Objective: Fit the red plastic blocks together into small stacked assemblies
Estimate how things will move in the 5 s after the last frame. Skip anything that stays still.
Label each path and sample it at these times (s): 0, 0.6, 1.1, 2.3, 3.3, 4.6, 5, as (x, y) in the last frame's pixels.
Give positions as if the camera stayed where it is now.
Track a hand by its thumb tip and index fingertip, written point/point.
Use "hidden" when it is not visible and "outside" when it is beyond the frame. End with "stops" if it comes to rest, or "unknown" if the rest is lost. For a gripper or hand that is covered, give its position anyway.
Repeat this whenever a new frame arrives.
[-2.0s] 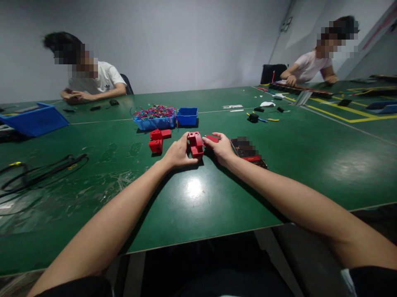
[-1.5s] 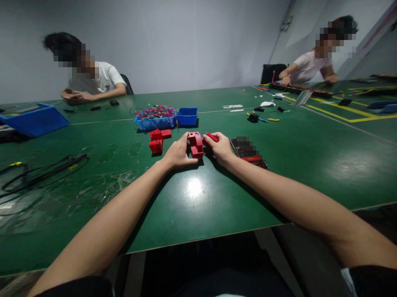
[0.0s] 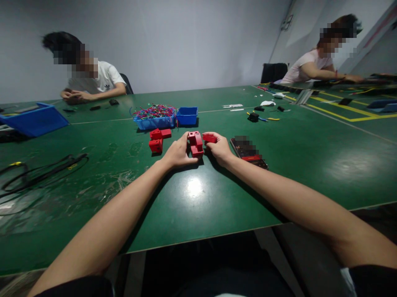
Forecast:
right hand: (206, 145)/(203, 135) (201, 139)/(207, 133) (199, 144)/(206, 140) (205, 144)/(202, 133) (208, 144)/(211, 132) (205, 136)/(208, 132) (204, 134)/(207, 135)

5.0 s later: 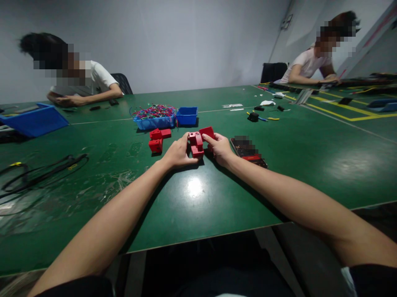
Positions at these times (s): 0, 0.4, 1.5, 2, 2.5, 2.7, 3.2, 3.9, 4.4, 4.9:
small red plastic block: (207, 133) (208, 134) (210, 135) (208, 136) (210, 136) (208, 140) (203, 145) (204, 144) (202, 142) (200, 142)
right hand: (202, 134)/(205, 136) (203, 138)/(210, 137) (203, 138)/(206, 136) (202, 141)/(202, 136) (203, 137)/(205, 135) (200, 139)/(201, 134) (193, 148)/(193, 141) (191, 150)/(198, 137) (188, 150)/(197, 135) (192, 151)/(194, 134)

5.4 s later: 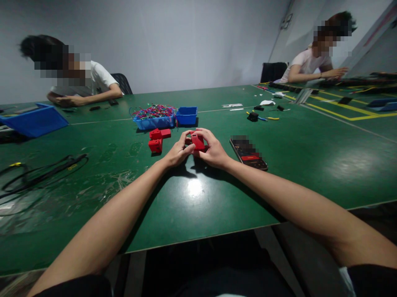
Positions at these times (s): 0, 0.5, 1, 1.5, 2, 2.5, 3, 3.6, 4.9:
red plastic block assembly: (194, 144) (195, 146) (195, 147) (195, 148) stops
left hand: (197, 147)/(194, 133) (197, 144)/(194, 133) (198, 142)/(194, 134) (197, 143)/(194, 134) (198, 140)/(195, 134) (198, 140)/(195, 135) (198, 140)/(195, 135) (198, 141)/(195, 135) (197, 137)/(194, 139)
right hand: (190, 153)/(191, 136) (192, 151)/(193, 137) (192, 152)/(194, 136) (192, 152)/(191, 137) (191, 148)/(190, 137) (190, 148)/(190, 138) (192, 149)/(190, 138) (191, 149)/(190, 138) (189, 163)/(190, 135)

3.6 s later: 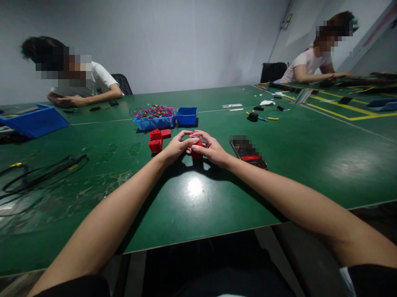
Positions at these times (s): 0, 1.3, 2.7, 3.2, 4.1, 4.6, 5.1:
red plastic block assembly: (197, 152) (196, 151) (197, 147) (198, 144) (205, 136) (209, 134) (218, 130)
small red plastic block: (198, 142) (195, 141) (199, 139) (199, 138) (206, 133) (210, 130) (218, 125)
left hand: (198, 141)/(195, 135) (197, 137)/(194, 139) (198, 137)/(196, 139) (203, 148)/(199, 145) (191, 152)/(192, 146) (193, 151)/(193, 145) (194, 151)/(193, 146)
right hand: (191, 149)/(190, 138) (189, 163)/(190, 135) (191, 155)/(196, 134) (197, 150)/(198, 133) (192, 154)/(186, 148) (199, 149)/(192, 146) (204, 148)/(202, 142)

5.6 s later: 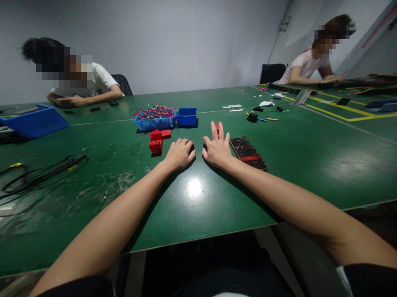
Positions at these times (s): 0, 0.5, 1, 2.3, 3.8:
red plastic block assembly: (218, 131) (216, 131) (215, 132) (226, 129) (226, 131)
small red plastic block: (218, 125) (217, 126) (216, 126) (226, 122) (227, 124)
red notched plastic base block: (156, 146) (156, 146) (156, 146) (156, 146) (163, 137)
left hand: (194, 151)/(193, 147) (194, 151)/(193, 147) (194, 151)/(193, 147) (194, 151)/(193, 147) (183, 146)/(180, 143)
right hand: (205, 149)/(204, 142) (203, 149)/(204, 145) (202, 150)/(202, 145) (212, 146)/(216, 143) (197, 155)/(193, 153)

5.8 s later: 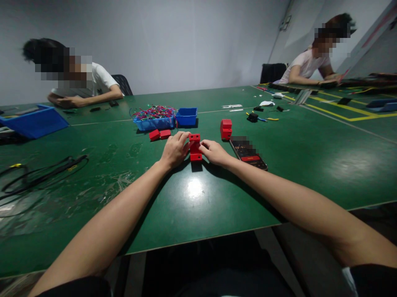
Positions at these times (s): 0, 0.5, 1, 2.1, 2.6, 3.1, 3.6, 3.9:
left hand: (190, 142)/(191, 136) (193, 146)/(193, 149) stops

